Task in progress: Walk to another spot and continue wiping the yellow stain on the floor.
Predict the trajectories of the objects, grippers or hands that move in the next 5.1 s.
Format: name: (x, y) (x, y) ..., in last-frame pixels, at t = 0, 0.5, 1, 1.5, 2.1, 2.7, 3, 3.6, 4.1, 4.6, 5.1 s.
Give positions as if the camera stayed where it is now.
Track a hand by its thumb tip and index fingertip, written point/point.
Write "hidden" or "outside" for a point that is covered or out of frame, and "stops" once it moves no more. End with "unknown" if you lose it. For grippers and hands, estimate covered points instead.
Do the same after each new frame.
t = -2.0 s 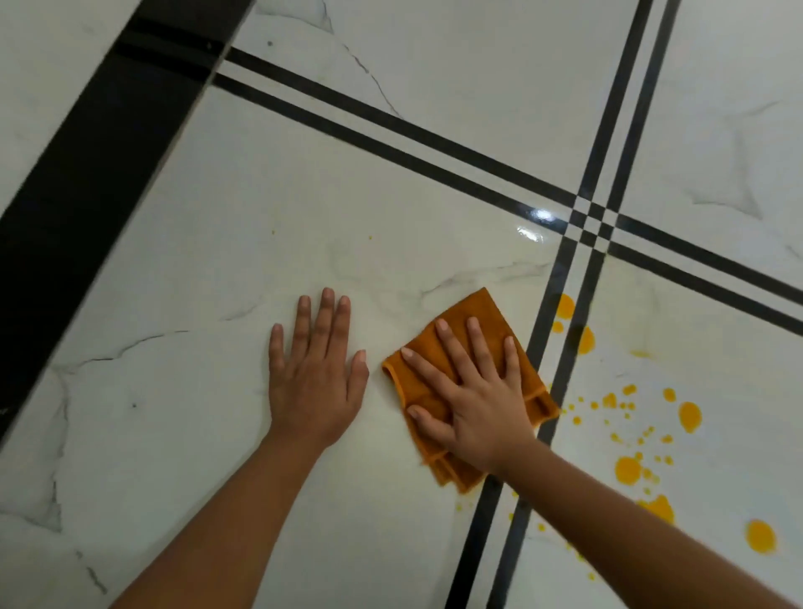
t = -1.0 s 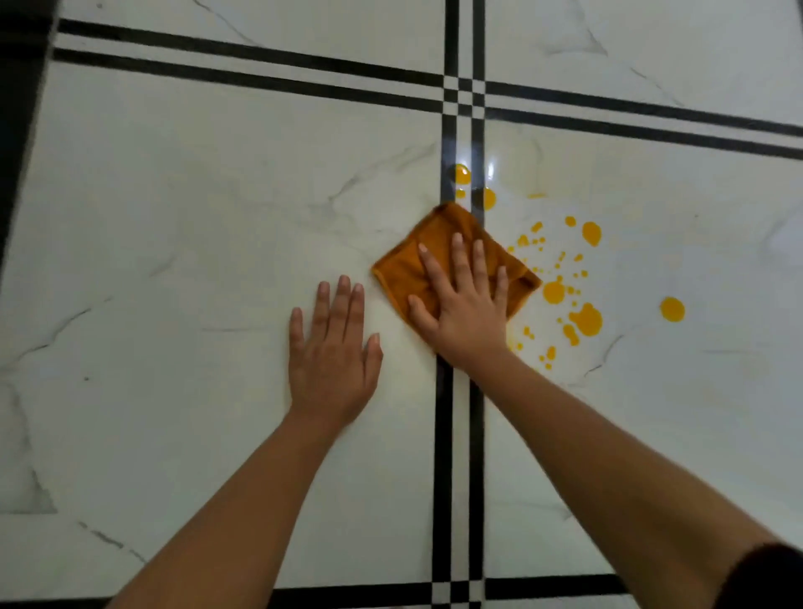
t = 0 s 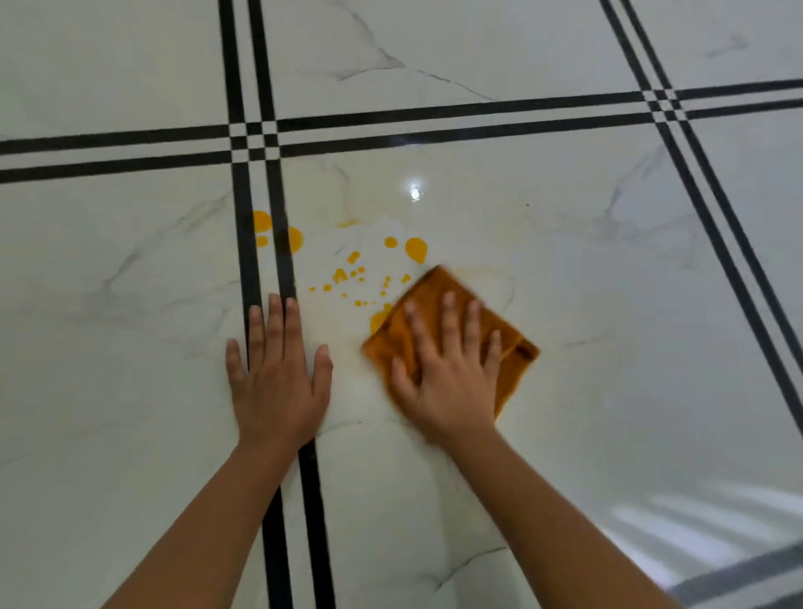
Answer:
orange rag: (449, 349) (461, 304) (460, 264) (395, 270) (300, 237) (401, 288) (452, 357) (511, 342) (584, 251) (486, 230) (363, 295)
left hand: (322, 348)/(287, 302) (321, 345)/(289, 303) (260, 301)/(219, 259) (249, 290)/(209, 255) (242, 287)/(204, 250) (275, 379)/(241, 326) (314, 382)/(280, 327) (408, 352)/(387, 289) (433, 280)/(403, 230) (366, 298)/(322, 262) (244, 353)/(190, 324)
right hand: (399, 358)/(418, 302) (419, 320)/(418, 271) (404, 259)/(436, 206) (371, 304)/(345, 253) (250, 252)/(240, 202) (343, 296)/(357, 240) (420, 397)/(396, 339) (474, 375)/(452, 318) (549, 280)/(527, 234) (437, 240)/(433, 193) (332, 339)/(292, 298)

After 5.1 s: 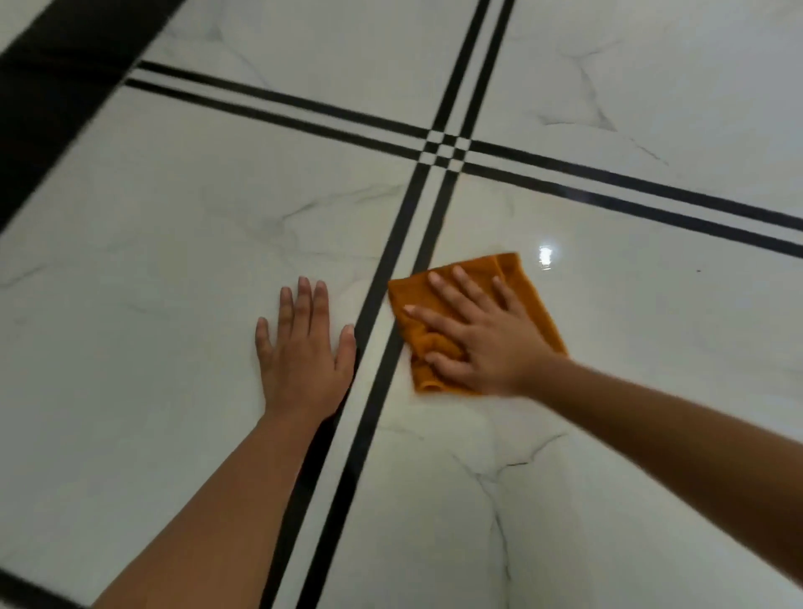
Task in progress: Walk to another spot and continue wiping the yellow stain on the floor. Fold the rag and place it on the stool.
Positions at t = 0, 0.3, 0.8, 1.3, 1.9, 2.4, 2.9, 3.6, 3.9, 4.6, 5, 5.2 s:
orange rag: (474, 324) (377, 297) (310, 295) (286, 297) (329, 374) (443, 524) hidden hidden hidden hidden hidden hidden
left hand: (346, 325)/(317, 280) (287, 336)/(256, 290) (232, 395)/(194, 356) (225, 405)/(183, 365) (262, 438)/(229, 397) (351, 559)/(313, 499) unknown
right hand: (427, 351)/(409, 297) (324, 310)/(317, 262) (258, 305)/(248, 267) (245, 339)/(251, 301) (305, 418)/(306, 401) (438, 578)/(443, 567) unknown

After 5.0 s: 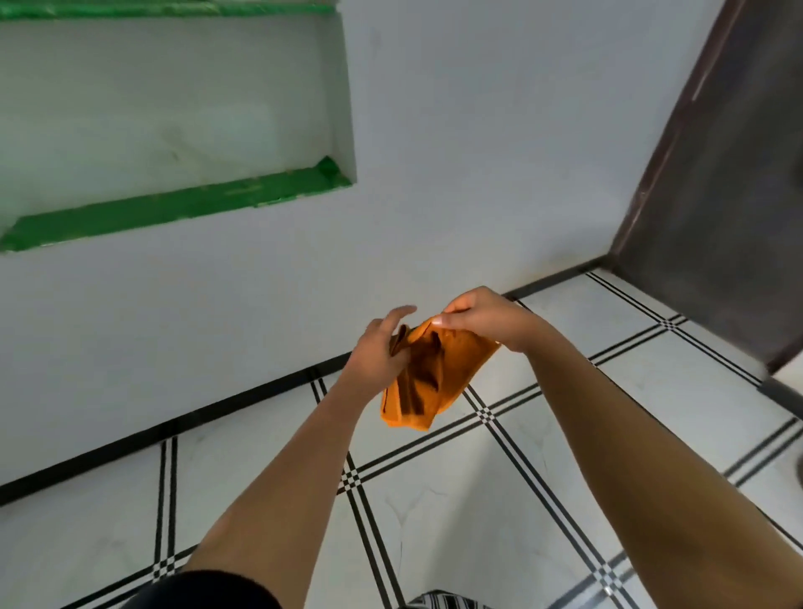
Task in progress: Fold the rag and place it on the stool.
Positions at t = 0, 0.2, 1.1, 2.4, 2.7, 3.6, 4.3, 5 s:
orange rag: (430, 368) (423, 367) (410, 378) (356, 345) (370, 352) (362, 323) (383, 306) (362, 303)
left hand: (409, 349)/(416, 313) (421, 338)/(409, 336) (366, 363)/(382, 354) (367, 281)/(358, 290) (334, 281)/(331, 291) (317, 218)/(321, 222) (342, 282)/(342, 285) (333, 281)/(325, 247)
right hand: (433, 321)/(434, 324) (422, 306)/(425, 306) (444, 312)/(442, 283) (382, 321)/(399, 344) (399, 297)/(405, 286) (387, 324)/(382, 323) (377, 245)/(376, 246) (393, 258)/(395, 247)

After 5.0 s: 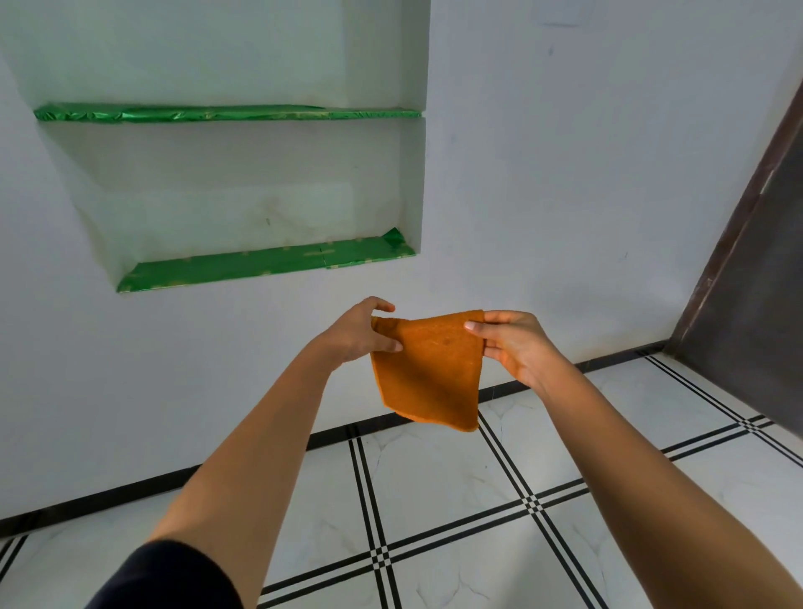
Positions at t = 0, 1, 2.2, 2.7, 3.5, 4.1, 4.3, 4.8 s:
orange rag: (429, 368) (430, 346) (430, 364) (425, 354) (465, 401) (763, 544) outside outside
left hand: (404, 344)/(398, 312) (400, 306)/(394, 309) (400, 364)/(402, 342) (406, 335)/(402, 335) (448, 358)/(440, 340) (731, 470)/(721, 474) outside outside
right hand: (464, 329)/(466, 319) (468, 301)/(473, 302) (458, 343)/(466, 306) (461, 344)/(458, 324) (464, 389)/(469, 376) (772, 521)/(779, 525) outside outside

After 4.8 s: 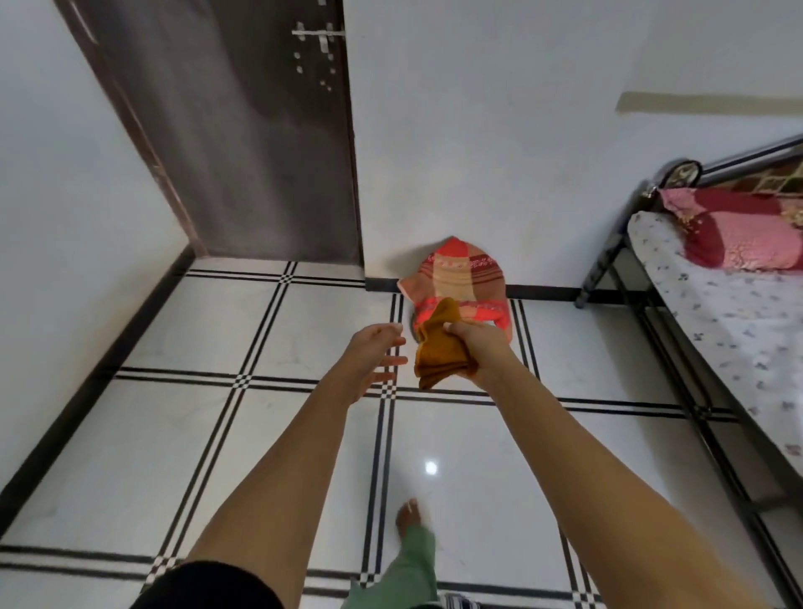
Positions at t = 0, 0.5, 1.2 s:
orange rag: (443, 347) (469, 244) (458, 283)
left hand: (401, 323)/(400, 328) (450, 225)/(448, 231) (446, 277)/(446, 279)
right hand: (439, 327)/(452, 322) (470, 233)/(472, 237) (464, 286)/(467, 287)

